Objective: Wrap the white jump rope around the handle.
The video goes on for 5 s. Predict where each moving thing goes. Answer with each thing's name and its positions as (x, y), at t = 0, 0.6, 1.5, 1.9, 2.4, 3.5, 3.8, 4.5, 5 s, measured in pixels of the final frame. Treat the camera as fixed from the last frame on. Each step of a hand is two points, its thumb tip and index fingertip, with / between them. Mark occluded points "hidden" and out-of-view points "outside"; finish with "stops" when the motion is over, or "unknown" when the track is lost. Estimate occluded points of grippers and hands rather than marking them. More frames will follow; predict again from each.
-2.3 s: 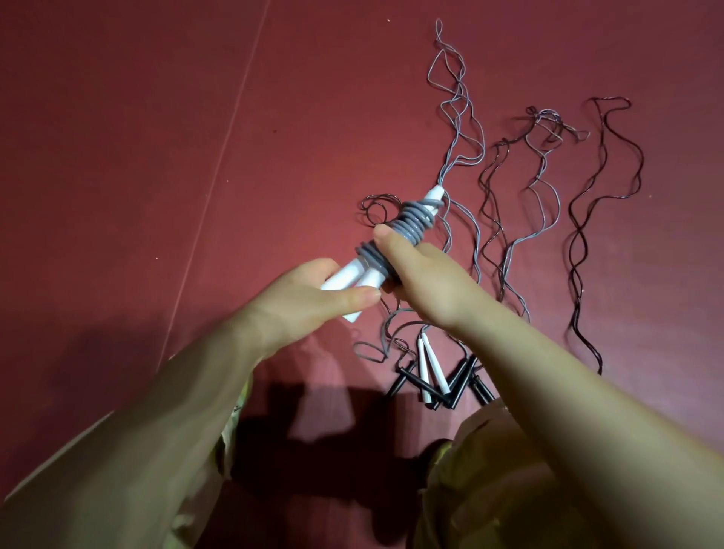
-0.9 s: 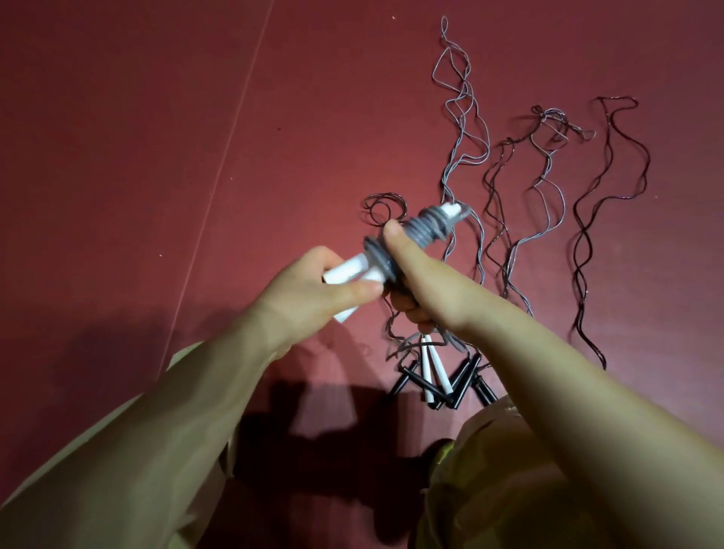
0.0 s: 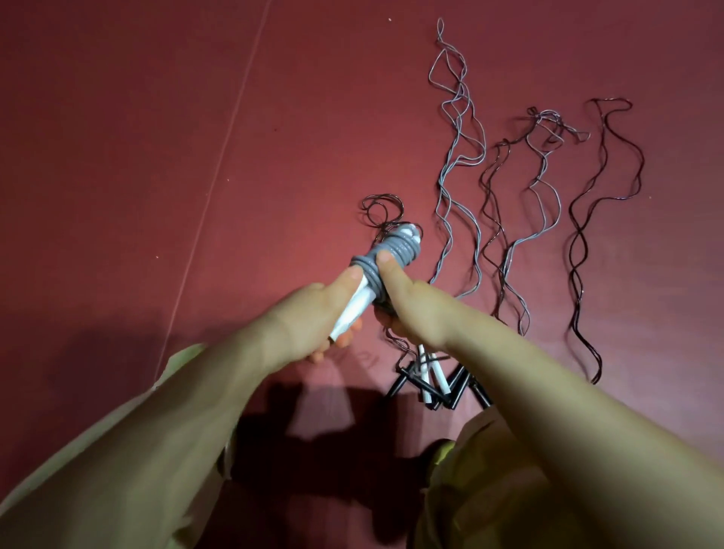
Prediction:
white-handled jump rope with gray cord: (376, 272) (380, 275) (419, 267) (419, 243) (418, 289) (403, 294) (409, 286) (405, 306) (407, 305)
left hand: (371, 263)/(364, 325) (356, 276)/(363, 315) (421, 317)/(392, 309) (395, 234)/(430, 302) (405, 282)/(407, 344) (406, 328)/(368, 320) (380, 257)/(420, 353) (399, 310)/(356, 327) (384, 274)/(422, 368)
right hand: (375, 246)/(388, 316) (369, 250)/(376, 326) (415, 257)/(416, 298) (430, 230)/(420, 285) (425, 275)/(439, 341) (408, 274)/(420, 325) (421, 273)/(435, 325) (408, 276)/(405, 331) (417, 298)/(406, 338)

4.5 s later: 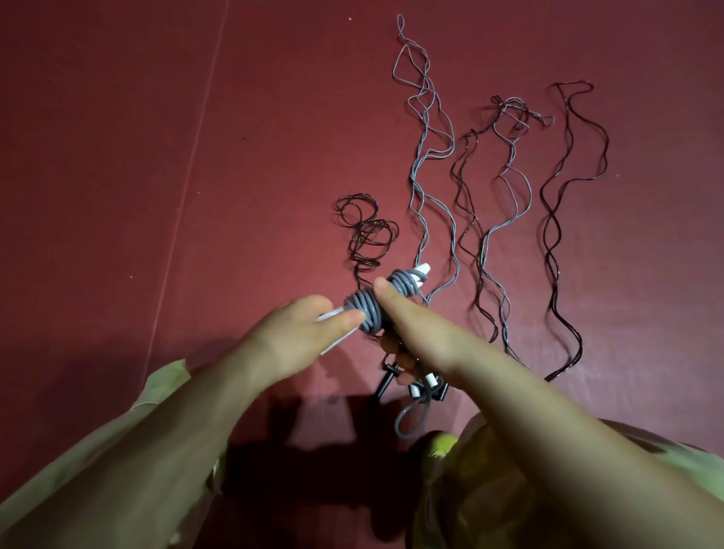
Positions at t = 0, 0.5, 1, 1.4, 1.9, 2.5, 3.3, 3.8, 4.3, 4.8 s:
white-handled jump rope with gray cord: (369, 306) (365, 305) (356, 316) (362, 309) (353, 308) (332, 311) (332, 303) (340, 304) (340, 310) (341, 292)
left hand: (360, 311)/(324, 331) (340, 277)/(384, 366) (339, 284)/(351, 349) (356, 291)/(345, 331) (352, 332)/(333, 314) (348, 348)/(337, 301) (355, 335)/(344, 302) (345, 317)/(350, 301) (348, 322)/(352, 307) (353, 314)/(346, 286)
right hand: (369, 275)/(372, 330) (373, 298)/(370, 337) (360, 290)/(377, 341) (360, 278)/(361, 323) (362, 293)/(374, 317) (374, 335)/(383, 317) (369, 307)/(372, 292) (380, 292)/(358, 262) (374, 297)/(360, 274) (386, 265)/(384, 256)

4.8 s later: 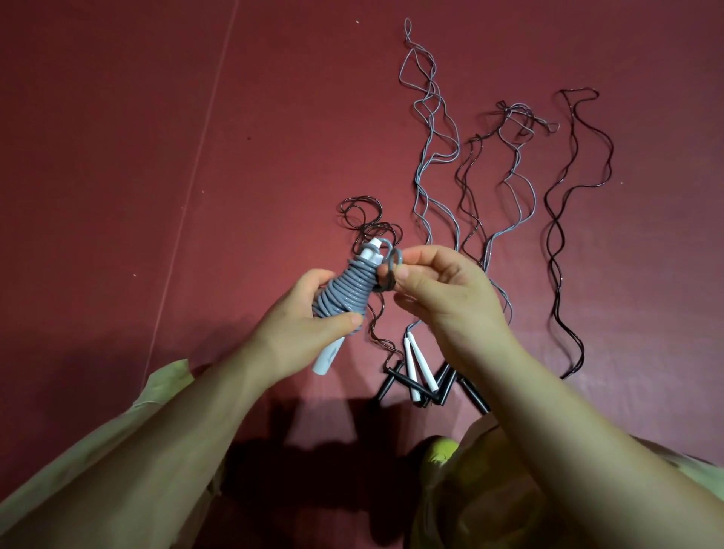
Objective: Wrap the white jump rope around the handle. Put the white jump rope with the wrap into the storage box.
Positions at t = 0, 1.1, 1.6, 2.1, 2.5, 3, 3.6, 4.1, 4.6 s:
white-handled jump rope with gray cord: (346, 297) (346, 296) (355, 308) (353, 306) (355, 310) (365, 312) (383, 319) (520, 357) outside
left hand: (358, 319)/(351, 290) (346, 326)/(341, 281) (350, 336)/(351, 292) (349, 334)/(357, 292) (355, 339)/(363, 293) (366, 343)/(368, 293) (371, 332)/(388, 318) (498, 353)/(518, 346) outside
right hand: (392, 270)/(391, 262) (399, 280)/(400, 288) (398, 301)/(397, 305) (396, 285)/(402, 291) (400, 283)/(400, 284) (406, 258)/(388, 275) (432, 258)/(441, 278) (577, 295)/(577, 326) outside

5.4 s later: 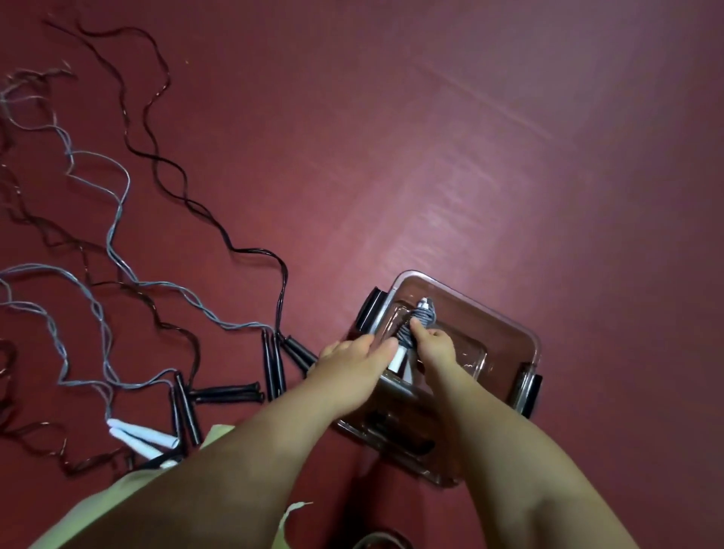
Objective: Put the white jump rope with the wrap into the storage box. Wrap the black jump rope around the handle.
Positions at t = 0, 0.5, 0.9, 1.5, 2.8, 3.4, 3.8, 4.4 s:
white-handled jump rope with gray cord: (412, 332) (374, 354) hidden hidden hidden hidden hidden hidden
black jump rope with curly cord: (28, 430) (28, 430) (28, 430) (28, 430) outside outside outside outside
left hand: (394, 333)/(392, 347) (346, 273)/(345, 274) outside outside outside outside unknown
right hand: (409, 319)/(413, 339) (359, 291)/(359, 298) outside (41, 488)/(47, 484) outside outside unknown

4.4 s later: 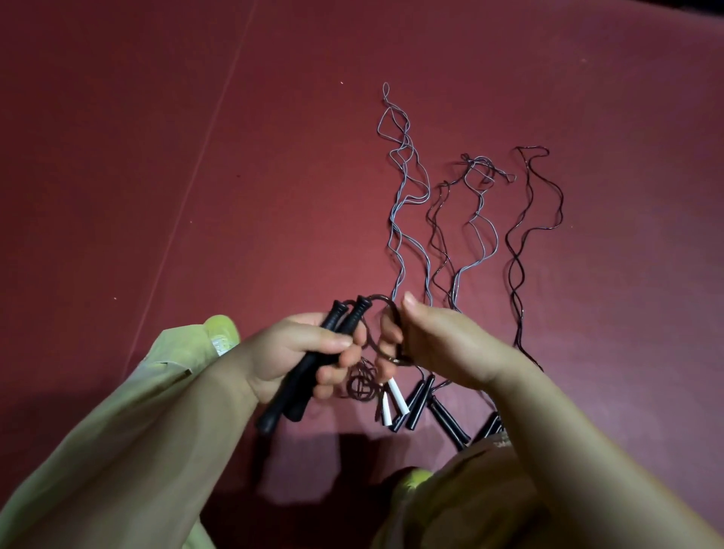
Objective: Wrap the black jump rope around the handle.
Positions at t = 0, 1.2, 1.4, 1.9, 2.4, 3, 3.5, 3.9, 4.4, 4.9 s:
black jump rope with curly cord: (334, 345) (319, 339) (352, 378) (332, 337) (336, 336) (344, 323) (348, 352) (376, 372) (349, 332) (368, 325)
left hand: (351, 348)/(361, 341) (330, 360)/(343, 340) (365, 415)/(371, 395) (358, 340)/(362, 335) (369, 338)/(372, 326) (370, 315)/(361, 315) (365, 366)/(354, 354) (391, 395)/(384, 387) (369, 341)/(363, 335) (372, 316)/(383, 352)
right hand: (390, 292)/(392, 339) (346, 335)/(365, 355) (352, 349)/(356, 355) (371, 301)/(360, 313) (368, 309)/(367, 311) (362, 297)/(391, 332) (376, 352)/(367, 352) (356, 336)/(379, 336) (367, 303)/(378, 342) (395, 286)/(407, 326)

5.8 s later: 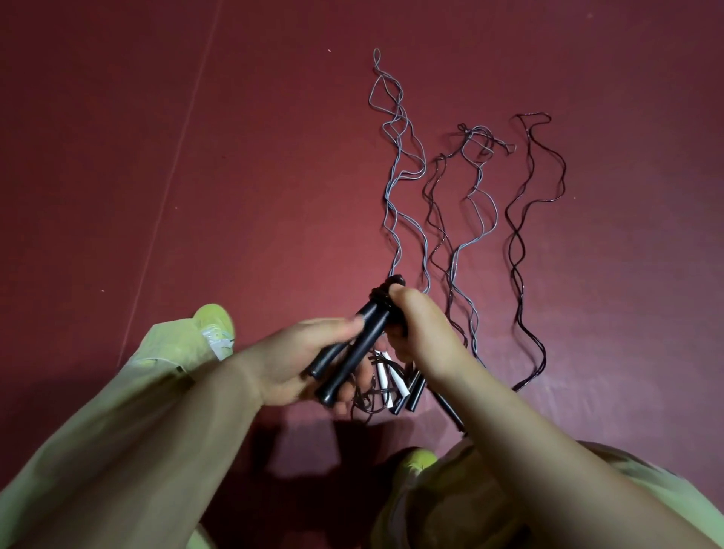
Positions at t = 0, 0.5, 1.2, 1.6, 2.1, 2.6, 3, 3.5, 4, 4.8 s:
black jump rope with curly cord: (369, 325) (360, 318) (383, 314) (388, 308) (377, 300) (388, 308) (381, 323) (367, 315) (365, 303) (402, 305)
left hand: (373, 330)/(382, 350) (348, 290)/(366, 347) (388, 317)/(350, 331) (363, 285)/(402, 359) (372, 300)/(369, 332) (378, 314)/(364, 343) (382, 334)/(390, 364) (377, 327)/(359, 342) (367, 321)/(339, 326) (413, 326)/(405, 352)
right hand: (386, 289)/(396, 316) (376, 285)/(371, 340) (379, 287)/(394, 342) (394, 274)/(391, 306) (392, 271)/(395, 332) (388, 275)/(391, 326) (398, 299)/(378, 304) (384, 288)/(370, 327) (388, 285)/(376, 339) (406, 267)/(404, 316)

